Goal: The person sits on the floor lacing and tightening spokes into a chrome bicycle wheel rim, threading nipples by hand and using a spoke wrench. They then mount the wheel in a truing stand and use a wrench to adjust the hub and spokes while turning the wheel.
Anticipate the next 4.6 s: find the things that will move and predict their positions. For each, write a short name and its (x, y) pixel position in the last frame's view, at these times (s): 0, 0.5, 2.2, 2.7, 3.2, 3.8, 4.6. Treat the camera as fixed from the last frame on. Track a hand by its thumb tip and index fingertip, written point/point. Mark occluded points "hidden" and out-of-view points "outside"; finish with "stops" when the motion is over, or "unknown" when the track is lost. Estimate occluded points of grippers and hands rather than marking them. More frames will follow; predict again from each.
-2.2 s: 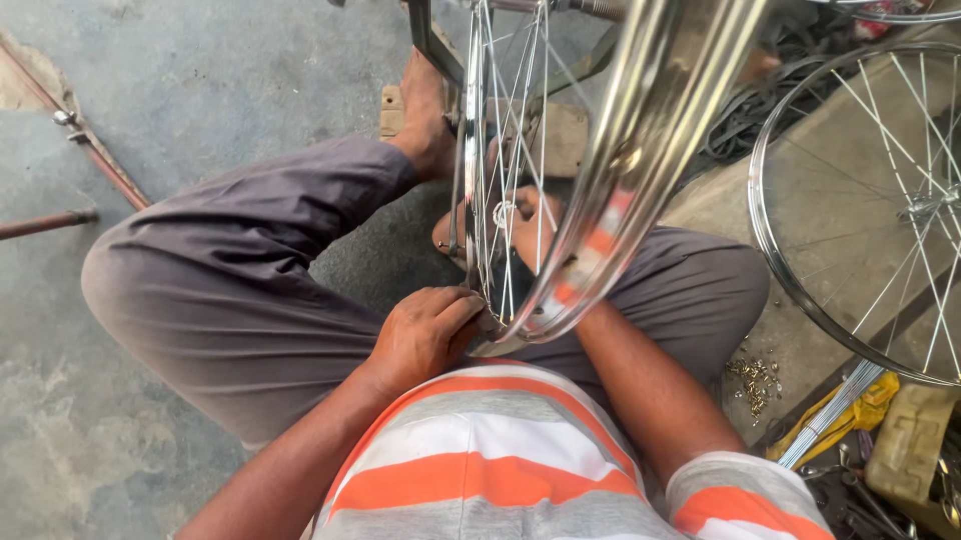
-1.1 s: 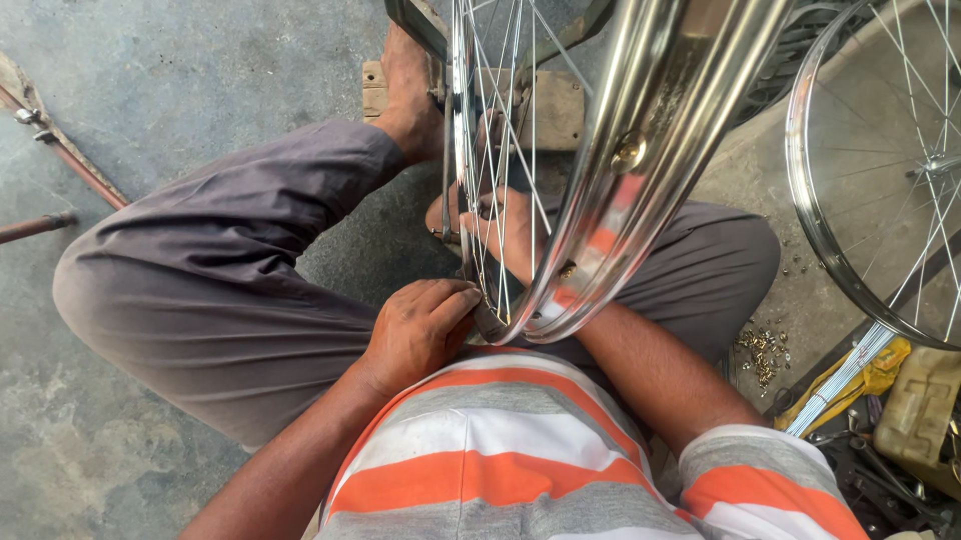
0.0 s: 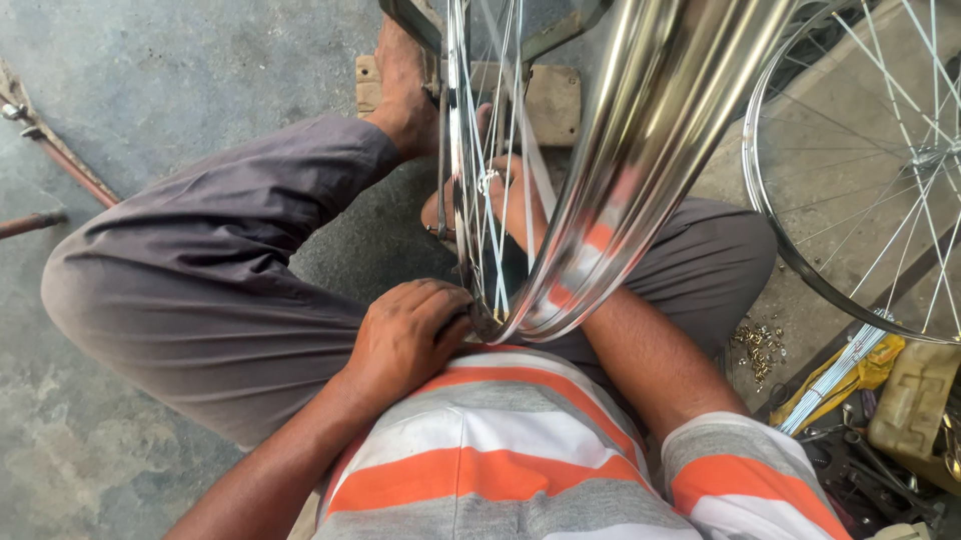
chrome spoked bicycle wheel: (575, 150) (573, 158) (387, 110) (420, 105) (402, 121) (562, 161) (573, 168)
small round metal spoke wrench: (488, 183) (487, 186) (451, 221) (432, 205) (439, 219) (469, 205) (461, 208)
left hand: (471, 325)/(465, 301) (471, 320)/(467, 296) (450, 330)/(435, 308) unknown
right hand: (488, 181)/(486, 166) (492, 183)/(488, 171) (437, 233)/(463, 222) (411, 213)/(437, 203) (425, 237)/(429, 218) (468, 202)/(471, 186) (456, 230)/(453, 210)

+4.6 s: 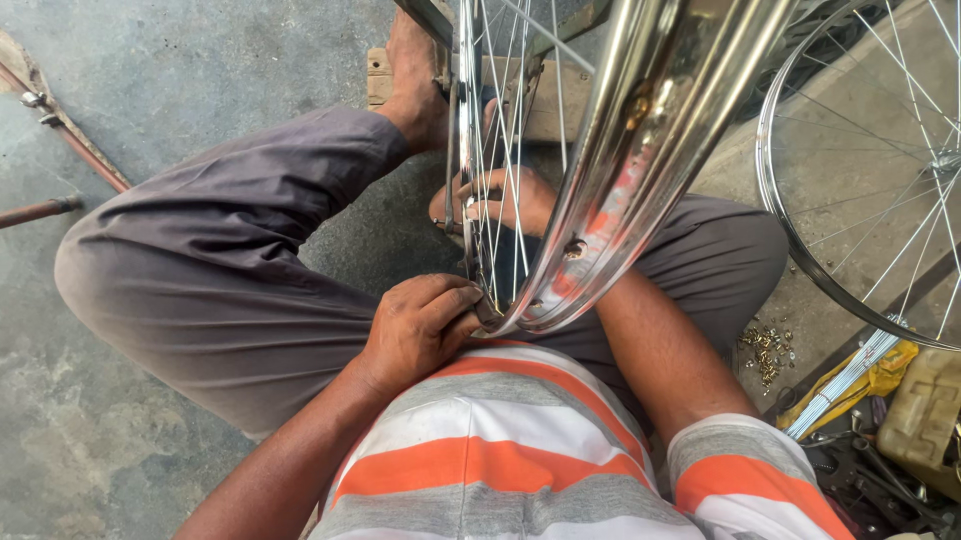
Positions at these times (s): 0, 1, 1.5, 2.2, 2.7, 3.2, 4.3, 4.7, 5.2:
small round metal spoke wrench: (475, 195) (508, 188) (481, 195) (484, 205) (480, 194) (495, 161) (507, 164) stops
left hand: (482, 320)/(475, 294) (479, 312)/(478, 285) (480, 308)/(478, 287) (478, 309)/(478, 287) (500, 337)/(480, 293) (497, 331)/(483, 310) (482, 299)/(479, 277) (511, 354)/(483, 301) (498, 324)/(488, 303)
right hand: (469, 216)/(466, 198) (500, 185)/(501, 170) (477, 210)/(489, 196) (475, 216)/(486, 199) (486, 205)/(474, 189) (489, 168)/(491, 156) (504, 172)/(506, 161) stops

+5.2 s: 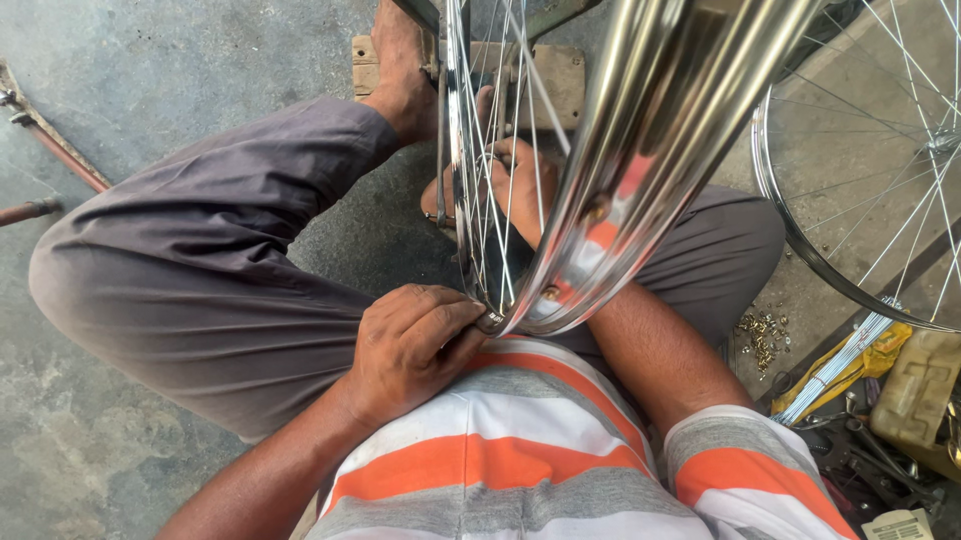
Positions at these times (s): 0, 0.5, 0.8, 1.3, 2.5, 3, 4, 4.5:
chrome spoked bicycle wheel: (586, 150) (583, 142) (588, 140) (579, 145) (550, 139) (556, 141) (574, 138) (579, 141)
small round metal spoke wrench: (490, 165) (491, 171) (477, 200) (467, 197) (471, 210) (470, 203) (466, 187) (468, 194)
left hand: (485, 330)/(474, 311) (471, 312)/(468, 286) stops
right hand: (490, 164)/(493, 154) (494, 168)/(495, 154) (479, 190)/(479, 181) (473, 207)/(477, 202) (449, 216)/(463, 196) (537, 152)/(541, 145) (477, 190)/(469, 178) (472, 199)/(467, 185)

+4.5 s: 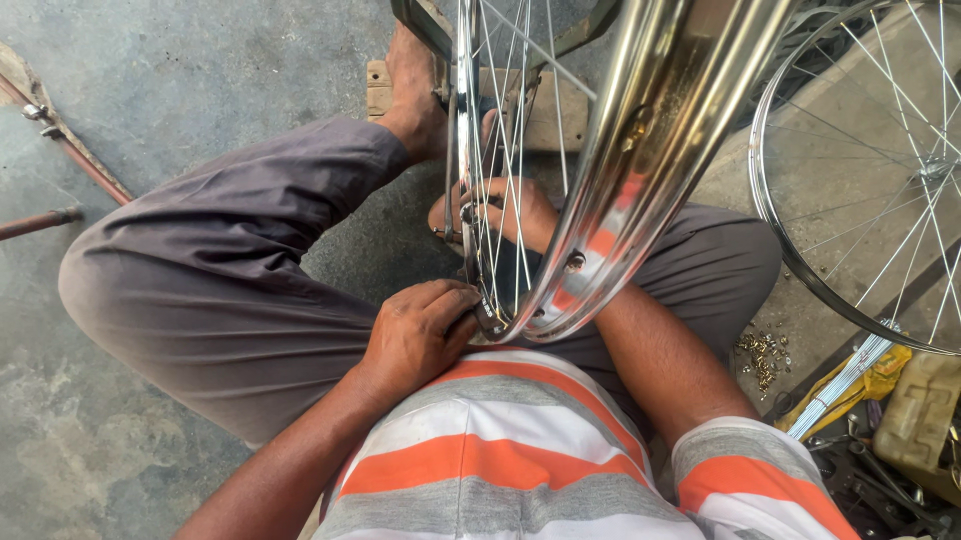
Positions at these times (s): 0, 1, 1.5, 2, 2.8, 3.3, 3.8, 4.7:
chrome spoked bicycle wheel: (583, 158) (575, 156) (575, 156) (573, 150) (570, 158) (570, 161) (525, 150) (560, 166)
small round metal spoke wrench: (473, 208) (470, 196) (470, 196) (473, 194) (496, 189) (495, 191) (489, 201) (476, 221)
left hand: (477, 321)/(473, 297) (481, 328)/(474, 302) (488, 339)/(476, 311) (497, 343)/(485, 320) (472, 319)/(470, 291) (476, 319)/(473, 297) (483, 318)/(479, 304) (462, 315)/(467, 291)
right hand: (477, 213)/(472, 200) (460, 215)/(470, 207) (460, 213)/(468, 200) (479, 198)/(477, 187) (501, 183)/(502, 174) (503, 181)/(499, 176) (494, 190)/(500, 181) (476, 231)/(483, 213)

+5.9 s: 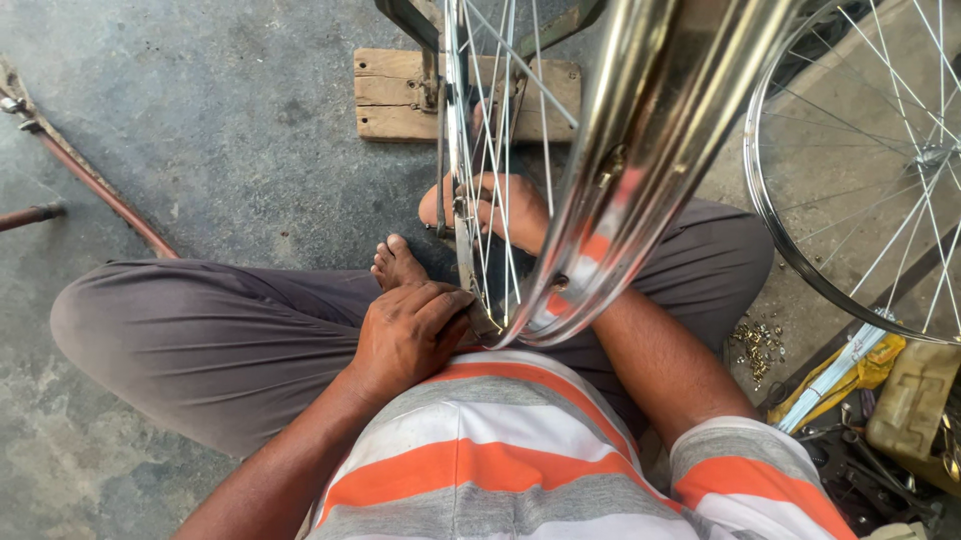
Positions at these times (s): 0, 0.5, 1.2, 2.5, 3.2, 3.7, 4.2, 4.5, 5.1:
small round metal spoke wrench: (466, 199) (465, 197) (479, 192) (470, 195) (490, 177) (490, 177) (491, 179) (472, 203) (464, 206)
left hand: (466, 320)/(464, 300) (471, 319)/(466, 299) (477, 329)/(468, 304) (497, 348)/(479, 317) (458, 306)/(457, 283) (485, 368)/(465, 327) (479, 338)/(470, 313) (469, 327)/(466, 301) (480, 344)/(469, 316)
right hand: (470, 203)/(467, 192) (455, 217)/(457, 198) (489, 191)/(486, 179) (469, 196)/(471, 174) (498, 168)/(496, 165) (491, 174)/(495, 158) (491, 170)/(490, 155) (476, 200)/(475, 186) (472, 211)/(460, 199)

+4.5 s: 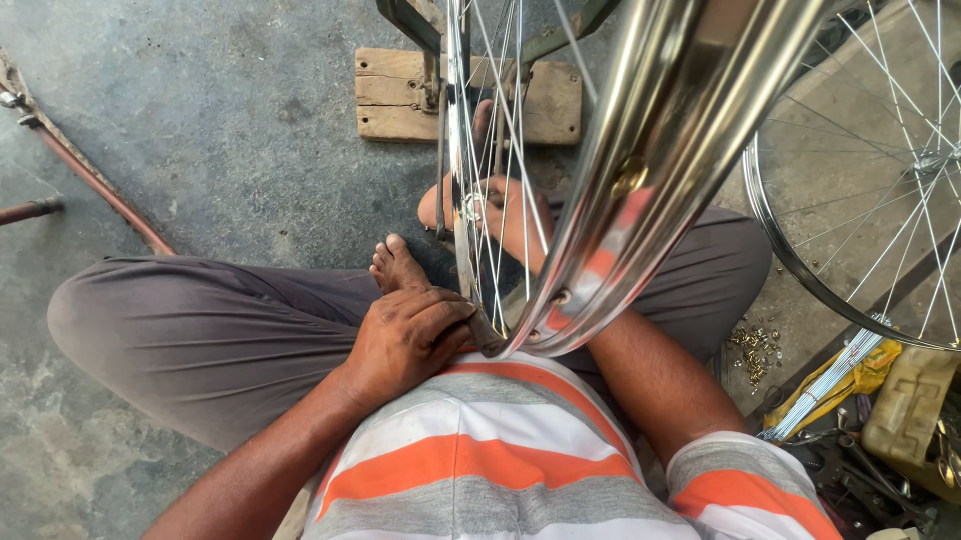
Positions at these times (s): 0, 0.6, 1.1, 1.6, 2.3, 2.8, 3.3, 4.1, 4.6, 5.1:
chrome spoked bicycle wheel: (589, 162) (585, 168) (581, 165) (578, 160) (577, 162) (564, 163) (573, 154) (593, 60) outside outside
left hand: (470, 332)/(467, 307) (480, 350)/(470, 322) (472, 334)/(469, 314) (475, 337)/(469, 313) (475, 334)/(471, 313) (478, 336)/(472, 316) (480, 340)/(471, 320) (489, 341)/(482, 322) stops
right hand: (477, 204)/(476, 190) (473, 215)/(461, 203) (447, 211)/(453, 198) (483, 200)/(484, 190) (471, 228)/(474, 199) (471, 228)/(477, 214) (478, 228)/(461, 219) (466, 201)/(464, 188) (472, 199)/(458, 189) (455, 204)/(468, 194)

